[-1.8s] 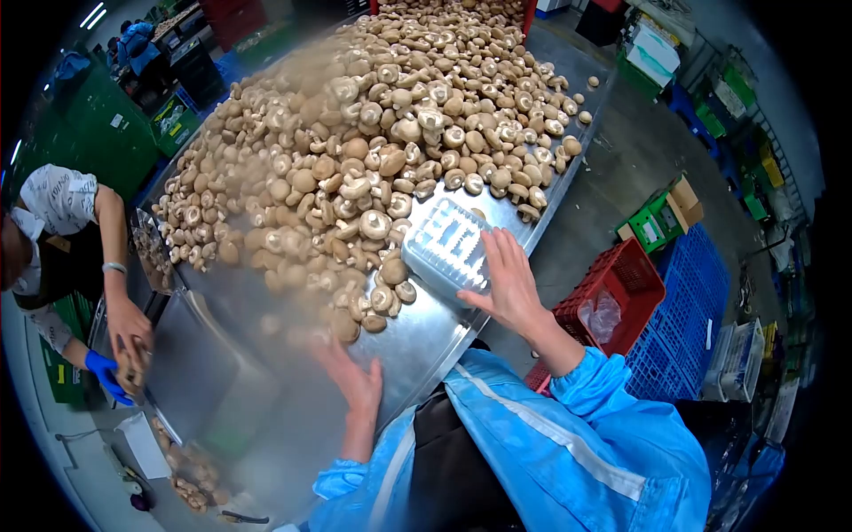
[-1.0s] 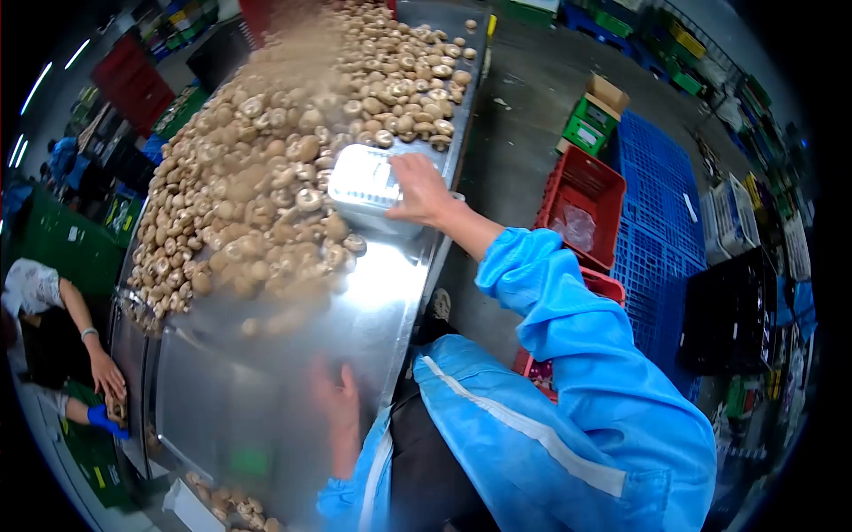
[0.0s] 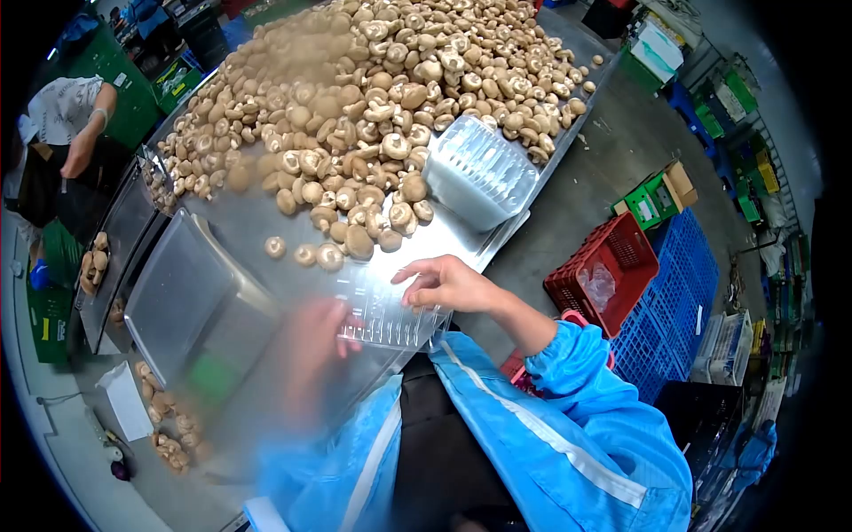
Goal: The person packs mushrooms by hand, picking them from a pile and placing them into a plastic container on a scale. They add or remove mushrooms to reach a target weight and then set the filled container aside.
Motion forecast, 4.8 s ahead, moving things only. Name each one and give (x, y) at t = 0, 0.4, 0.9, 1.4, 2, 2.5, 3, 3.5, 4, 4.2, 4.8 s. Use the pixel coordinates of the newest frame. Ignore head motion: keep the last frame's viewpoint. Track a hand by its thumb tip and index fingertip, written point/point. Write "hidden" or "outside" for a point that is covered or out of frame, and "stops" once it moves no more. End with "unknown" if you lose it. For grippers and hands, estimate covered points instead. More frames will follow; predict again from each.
clear plastic mushroom container: (389, 309) (376, 295) (341, 191) (326, 224) (197, 290) (191, 299) (180, 295) stops
brown mushroom: hidden hidden hidden hidden hidden (281, 203) (186, 269) (190, 281) stops
small mushroom with white stem: hidden hidden hidden hidden (270, 244) (270, 244) (270, 244) (270, 244) (262, 256) (269, 336) hidden
left hand: (339, 306)/(346, 308) (345, 323)/(351, 317) (310, 212)/(309, 202) (299, 259)/(293, 243) (188, 335)/(185, 325) (167, 344)/(161, 340) (186, 306)/(158, 294) (169, 331)/(146, 319) (258, 332)/(267, 318) (239, 327)/(251, 311) (149, 323)/(148, 304)
right hand: (411, 300)/(397, 283) (419, 297)/(414, 285) (376, 188)/(369, 192) (374, 218)/(368, 206) (229, 274)/(226, 267) (279, 220)/(268, 209) (181, 275)/(176, 264) (256, 258)/(244, 234) (261, 270)/(248, 246) (266, 342)/(243, 318) (378, 224)/(369, 192)

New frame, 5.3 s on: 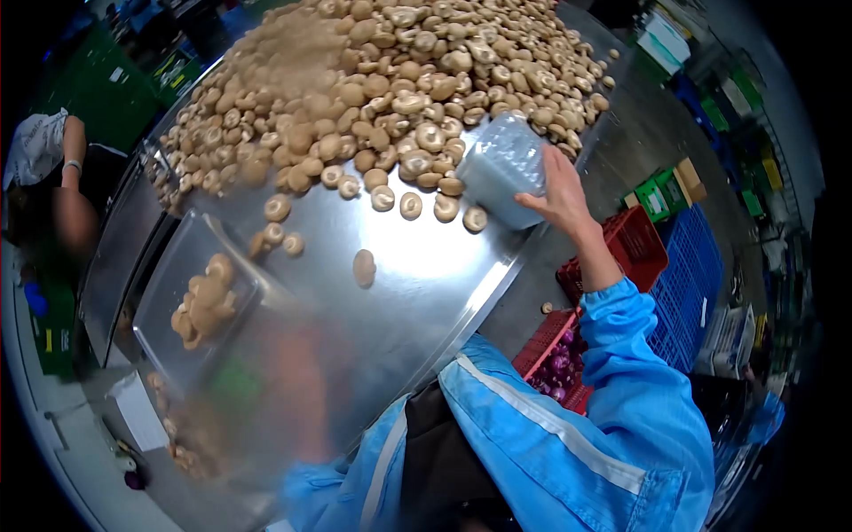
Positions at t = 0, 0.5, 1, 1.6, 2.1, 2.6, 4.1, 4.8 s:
clear plastic mushroom container: hidden hidden (468, 247) (479, 280) (389, 160) (391, 174) (201, 298) (201, 298)
left hand: (300, 338)/(306, 327) (401, 301)/(398, 295) (440, 255)/(402, 207) (448, 303)/(442, 289) (352, 183)/(359, 178) (360, 199)/(361, 188) (179, 369)/(179, 362) (171, 389)/(166, 383)
right hand: (520, 198)/(546, 144) (525, 199)/(552, 149) (505, 282)/(493, 218) (519, 277)/(519, 256) (424, 174)/(422, 163) (433, 174)/(432, 165) (234, 314)/(212, 304) (403, 192)/(404, 159)

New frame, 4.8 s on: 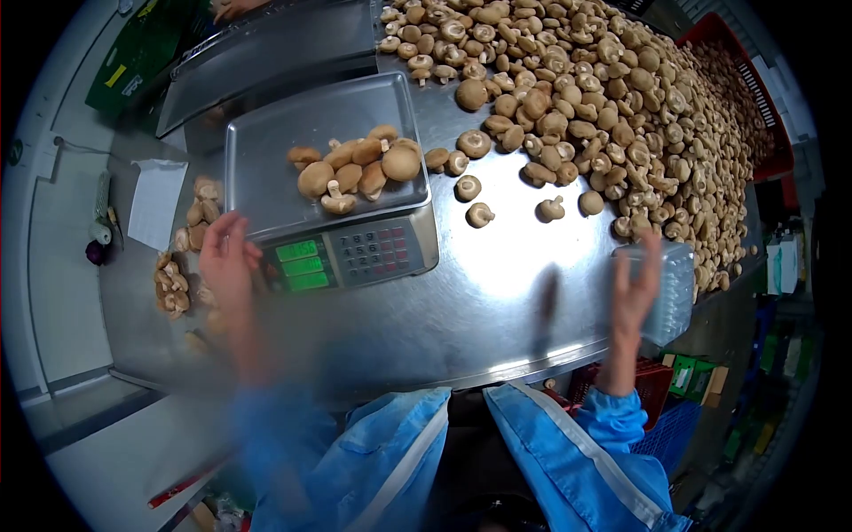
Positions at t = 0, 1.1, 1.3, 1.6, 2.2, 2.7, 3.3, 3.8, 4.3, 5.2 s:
clear plastic mushroom container: hidden hidden hidden hidden (604, 312) (530, 263) (558, 141) (548, 171) (418, 171) (352, 168)
small round mushroom: (479, 214) (362, 168) (366, 170) (367, 172) (367, 172) (367, 172) hidden hidden hidden hidden
left hand: (239, 224)/(235, 213) (376, 188)/(363, 150) (371, 190)/(354, 144) (378, 206)/(351, 168) (578, 300)/(587, 267) (483, 267)/(484, 259) (520, 140)/(519, 128) (506, 186)/(500, 164) (352, 200)/(358, 181) (260, 163)/(246, 150)
right hand: (619, 251)/(642, 230) (655, 307)/(689, 285) (664, 309)/(700, 288) (661, 309)/(696, 288) (626, 339)/(630, 315) (562, 285)/(561, 268) (584, 170)/(581, 163) (586, 214)/(588, 191) (476, 197)/(480, 163) (461, 211)/(467, 184)

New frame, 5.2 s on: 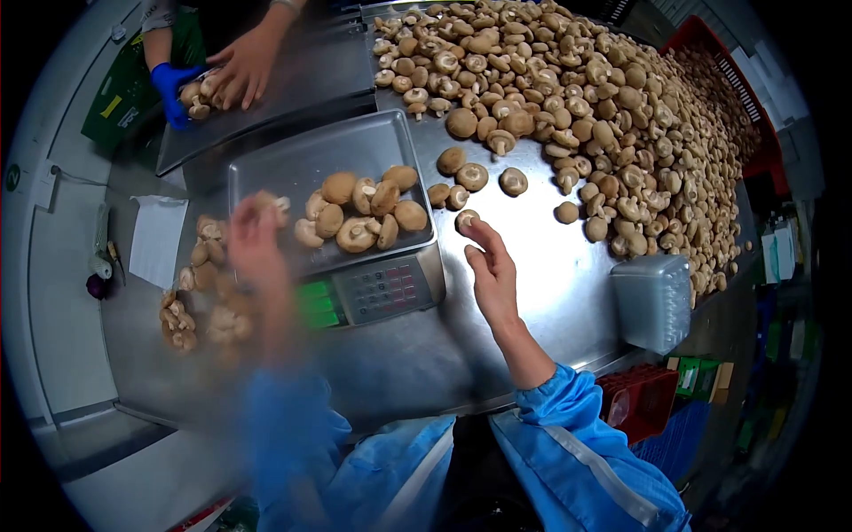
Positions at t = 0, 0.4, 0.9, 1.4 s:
clear plastic mushroom container: (362, 211) (362, 211) (367, 209) (379, 200)
pale stemmed mushroom: (270, 210) (473, 267) (524, 251) (524, 251)
left hand: (269, 208)/(254, 194) (432, 297)/(424, 257) (302, 200)/(301, 171) (349, 201)/(341, 166)
right hand: (468, 248)/(471, 221) (489, 242)/(465, 239) (419, 224)/(433, 175) (377, 220)/(394, 169)

